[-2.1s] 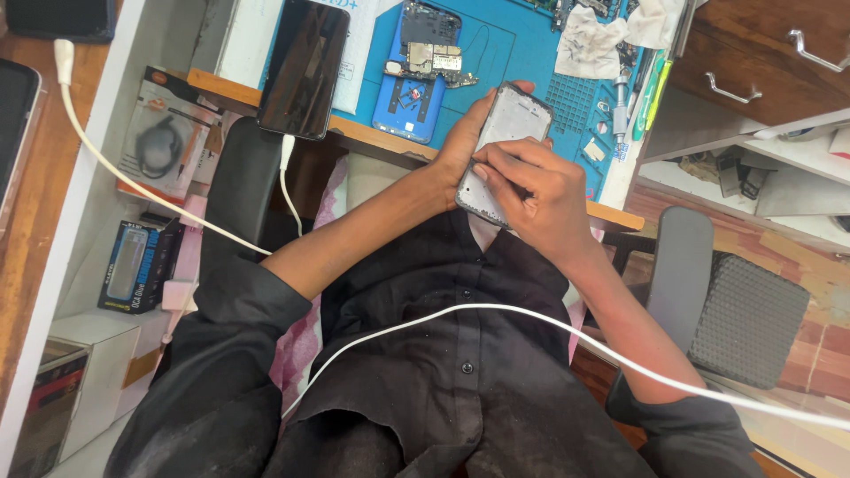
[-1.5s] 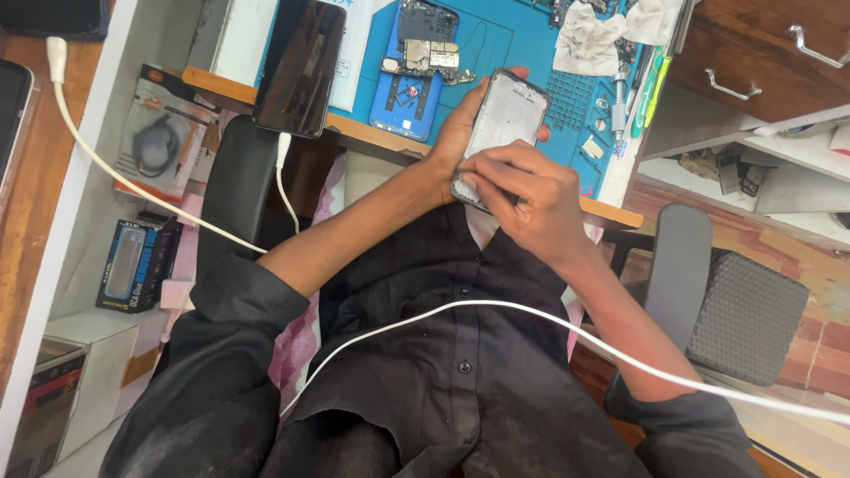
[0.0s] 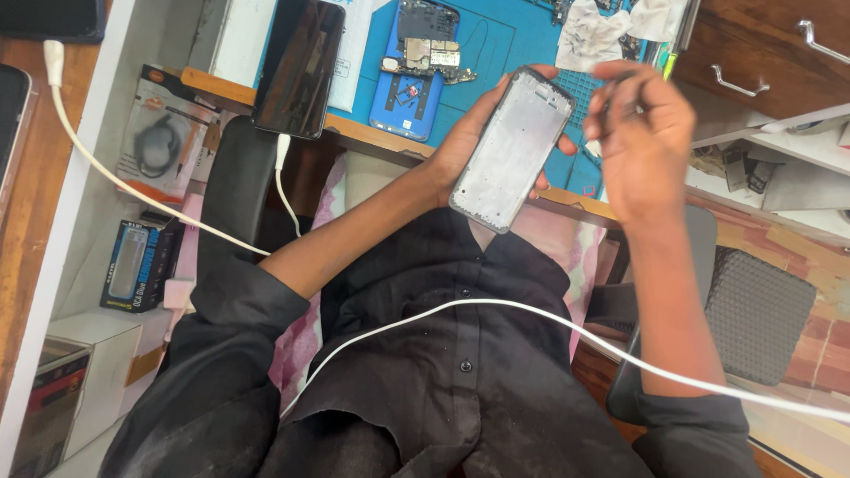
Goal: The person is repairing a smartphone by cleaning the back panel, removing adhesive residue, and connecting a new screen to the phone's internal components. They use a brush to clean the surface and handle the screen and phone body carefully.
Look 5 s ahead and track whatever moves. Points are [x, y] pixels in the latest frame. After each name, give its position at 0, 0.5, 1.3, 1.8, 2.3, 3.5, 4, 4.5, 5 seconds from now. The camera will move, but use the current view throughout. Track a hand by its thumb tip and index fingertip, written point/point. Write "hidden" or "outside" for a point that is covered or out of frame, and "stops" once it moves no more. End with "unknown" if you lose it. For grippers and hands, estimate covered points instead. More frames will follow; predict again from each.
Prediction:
silver phone frame: [511, 149] [509, 152] [508, 163] [503, 162] [496, 159] [502, 134] [505, 133] [505, 132] [497, 148]
small metal blade: [510, 139] [519, 119] [534, 88] [508, 124] [498, 124] hidden hidden [463, 179] [482, 167]
left hand: [501, 72]/[557, 73] [497, 73]/[556, 72] [516, 78]/[570, 68] [513, 82]/[564, 75] [504, 81]/[552, 86] [488, 75]/[532, 83] [491, 76]/[534, 83] [492, 75]/[535, 84] [495, 75]/[542, 79]
right hand: [617, 85]/[615, 101] [643, 72]/[655, 51] [536, 111]/[538, 88] [517, 134]/[517, 118] [506, 139]/[505, 121] [475, 182]/[474, 167] [477, 183]/[473, 170] [475, 188]/[472, 173] [531, 166]/[503, 158]

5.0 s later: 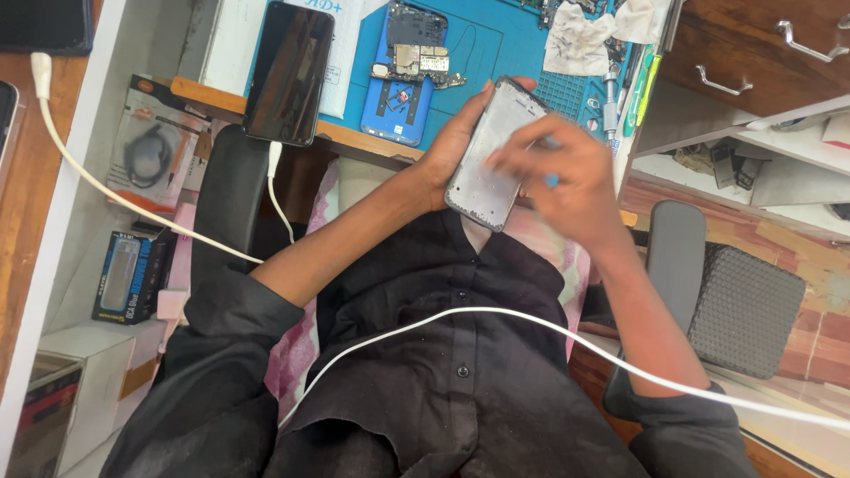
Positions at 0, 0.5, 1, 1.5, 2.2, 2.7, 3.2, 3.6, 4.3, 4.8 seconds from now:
silver phone frame: [491, 153] [501, 149] [506, 141] [507, 142] [513, 140] [513, 139] [500, 149] stops
small metal blade: [478, 172] [497, 160] hidden hidden hidden hidden hidden [674, 28] [604, 45] [595, 76]
left hand: [489, 80]/[536, 84] [502, 73]/[553, 80] [504, 77]/[551, 92] [506, 84]/[547, 100] [509, 84]/[550, 98] [510, 80]/[553, 97] [503, 79]/[543, 93] [485, 72]/[532, 80] [486, 73]/[532, 85] [480, 72]/[529, 76]
right hand: [526, 171]/[499, 163] [510, 171]/[510, 152] [483, 194]/[450, 187] [485, 200]/[454, 196] [484, 197]/[454, 189] [490, 194]/[456, 184] [501, 173]/[488, 158] [683, 12]/[673, 27] [591, 44]/[596, 27] [687, 70]/[701, 62]

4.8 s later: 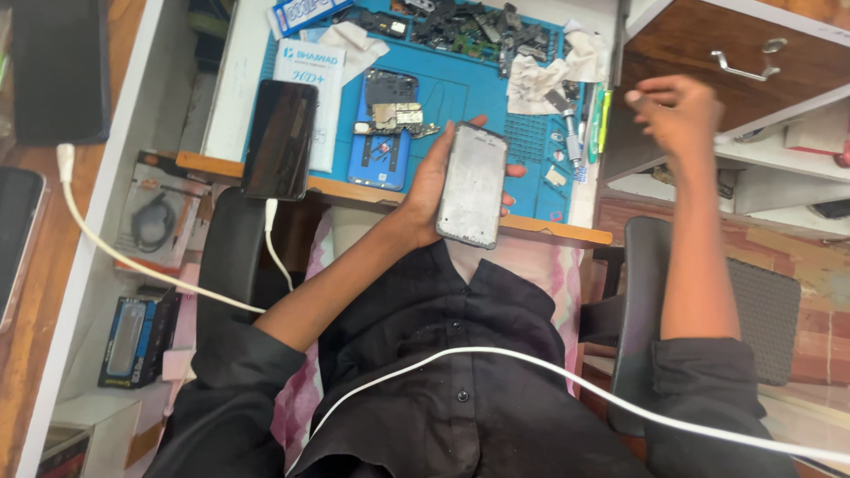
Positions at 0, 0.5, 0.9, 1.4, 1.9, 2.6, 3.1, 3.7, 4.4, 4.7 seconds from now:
silver phone frame: [471, 185] [477, 176] [489, 160] [554, 160] [651, 179] [656, 192] [658, 177] [654, 167] [637, 134] [644, 128]
orange-handled brush: hidden hidden hidden [803, 64] [741, 231] [797, 187] [772, 150] [751, 141] [676, 202] [742, 203]
left hand: [448, 121]/[493, 118] [459, 112]/[516, 136] [463, 94]/[528, 112] [531, 98]/[589, 115] [634, 117]/[682, 131] [660, 131]/[691, 132] [671, 140]/[678, 108] [661, 134]/[670, 99] [620, 104]/[630, 64] [632, 100]/[631, 55]
right hand: [638, 92]/[650, 83] outside [800, 12]/[799, 22] [811, 63]/[790, 75] [673, 235]/[678, 212] [734, 167]/[749, 149] [740, 150]/[747, 138] [712, 131]/[721, 122] [663, 200]/[658, 191] [669, 201]/[663, 188]

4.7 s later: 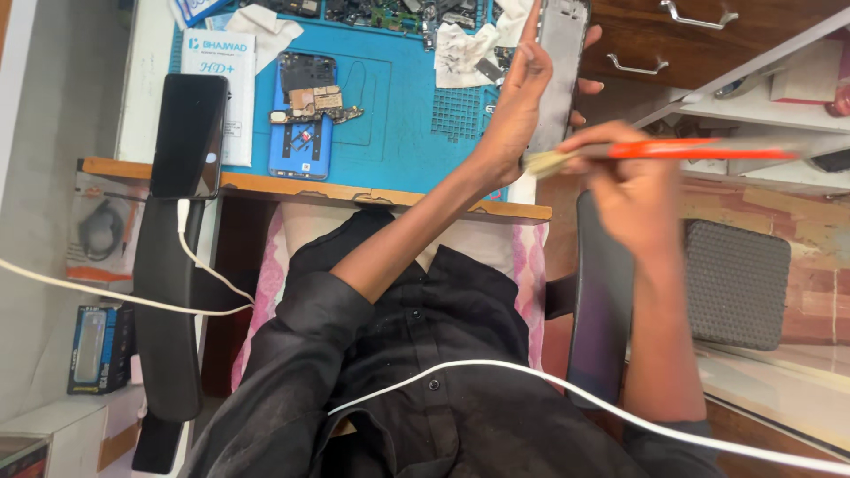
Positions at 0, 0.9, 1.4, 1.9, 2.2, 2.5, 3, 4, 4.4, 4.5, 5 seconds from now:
silver phone frame: [558, 77] [547, 77] [528, 78] [520, 78] [530, 81] [569, 123] [557, 122] [552, 115] [524, 65] [493, 51] [411, 130]
orange-handled brush: [657, 150] [605, 175] [618, 162] [612, 168] [603, 191] [675, 117] [667, 105] [634, 182] [579, 202] [581, 201] outside
left hand: [533, 47]/outside [524, 65]/outside [507, 58]/outside [494, 61]/outside [501, 65]/outside [557, 99]/[565, 29] [545, 87]/[560, 31] [513, 76]/[545, 45] [540, 49]/outside [513, 23]/outside [385, 67]/[420, 11]
right hand: [587, 155]/[577, 141] [572, 155]/[553, 143] [572, 154]/[557, 137] [567, 164]/[550, 145] [574, 156]/[582, 140] [596, 100]/[603, 102] [598, 69]/[606, 55] [562, 148]/[547, 131] [527, 157]/[521, 144] [512, 162]/[502, 151] outside

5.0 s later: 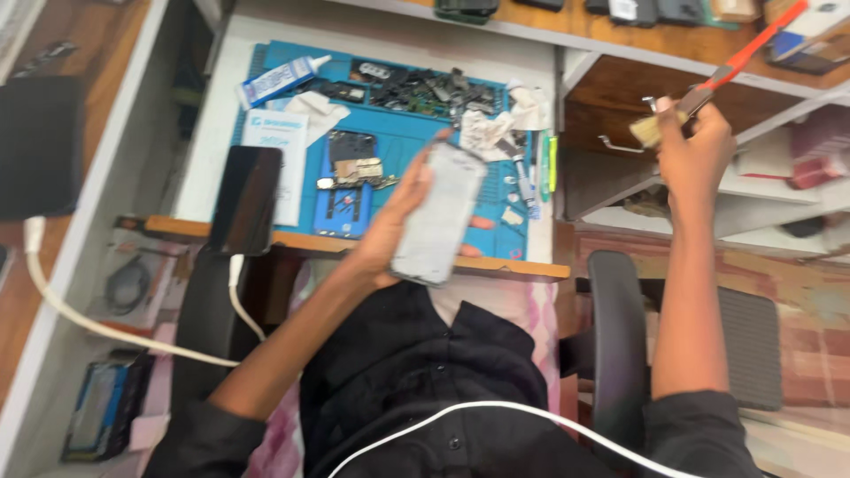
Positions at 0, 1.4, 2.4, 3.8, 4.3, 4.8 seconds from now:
silver phone frame: [440, 212] [439, 256] [365, 258] [176, 194] [161, 191] [164, 198]
black smartphone: [246, 200] [246, 200] [246, 200] [241, 186] [255, 174] [216, 177]
white charging cable: [239, 307] [239, 307] [239, 307] [239, 307] [253, 348] [286, 330]
left hand: [426, 168]/[447, 126] [345, 174]/[456, 133] [352, 252]/[375, 173] [275, 218]/[207, 193] [289, 216]/[217, 183] [274, 201]/[210, 195]
right hand: [659, 104]/[667, 107] [723, 84]/[702, 101] [394, 153]/[391, 157] [298, 178]/[323, 176] [273, 274]/[256, 265] [287, 261]/[274, 266]

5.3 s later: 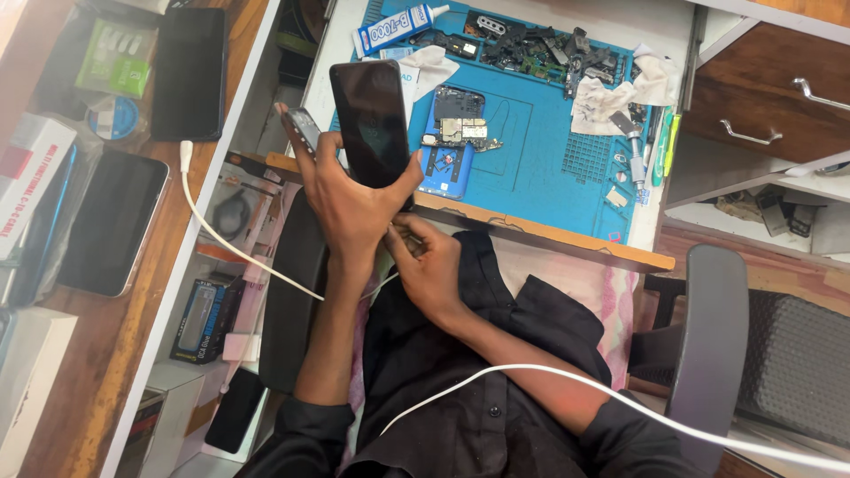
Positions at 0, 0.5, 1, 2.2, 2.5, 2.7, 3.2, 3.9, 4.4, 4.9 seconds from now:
silver phone frame: [301, 130] [304, 134] [302, 133] [301, 133] [311, 130] [311, 130] [262, 121] [283, 118] [308, 107] [319, 113]
black smartphone: [372, 126] [372, 129] [372, 127] [359, 122] [365, 116] [363, 114] [340, 118] [355, 124] [372, 134] [378, 144]
white HD+ screen packet: [406, 100] [406, 100] [406, 100] [406, 100] [406, 100] [406, 100] [406, 100] [386, 57] [572, 65] [630, 133]
white charging cable: [381, 283] [387, 276] [391, 275] [389, 273] [390, 270] [388, 270] [337, 281] stops
left hand: [419, 155]/[353, 142] [420, 158]/[348, 138] [419, 154]/[347, 135] [412, 148]/[340, 132] [419, 149]/[348, 129] [419, 152]/[351, 132] [376, 158]/[319, 141] [380, 169]/[321, 139] [383, 182]/[336, 144] [394, 185]/[339, 148]
right hand: [385, 228]/[386, 220] [396, 225]/[398, 220] [396, 226]/[394, 221] [394, 221]/[419, 170] [398, 214]/[428, 157] [393, 218]/[427, 152] [401, 108]/[420, 108] [406, 60]/[425, 67] [602, 46]/[611, 49] [636, 137]/[730, 107]

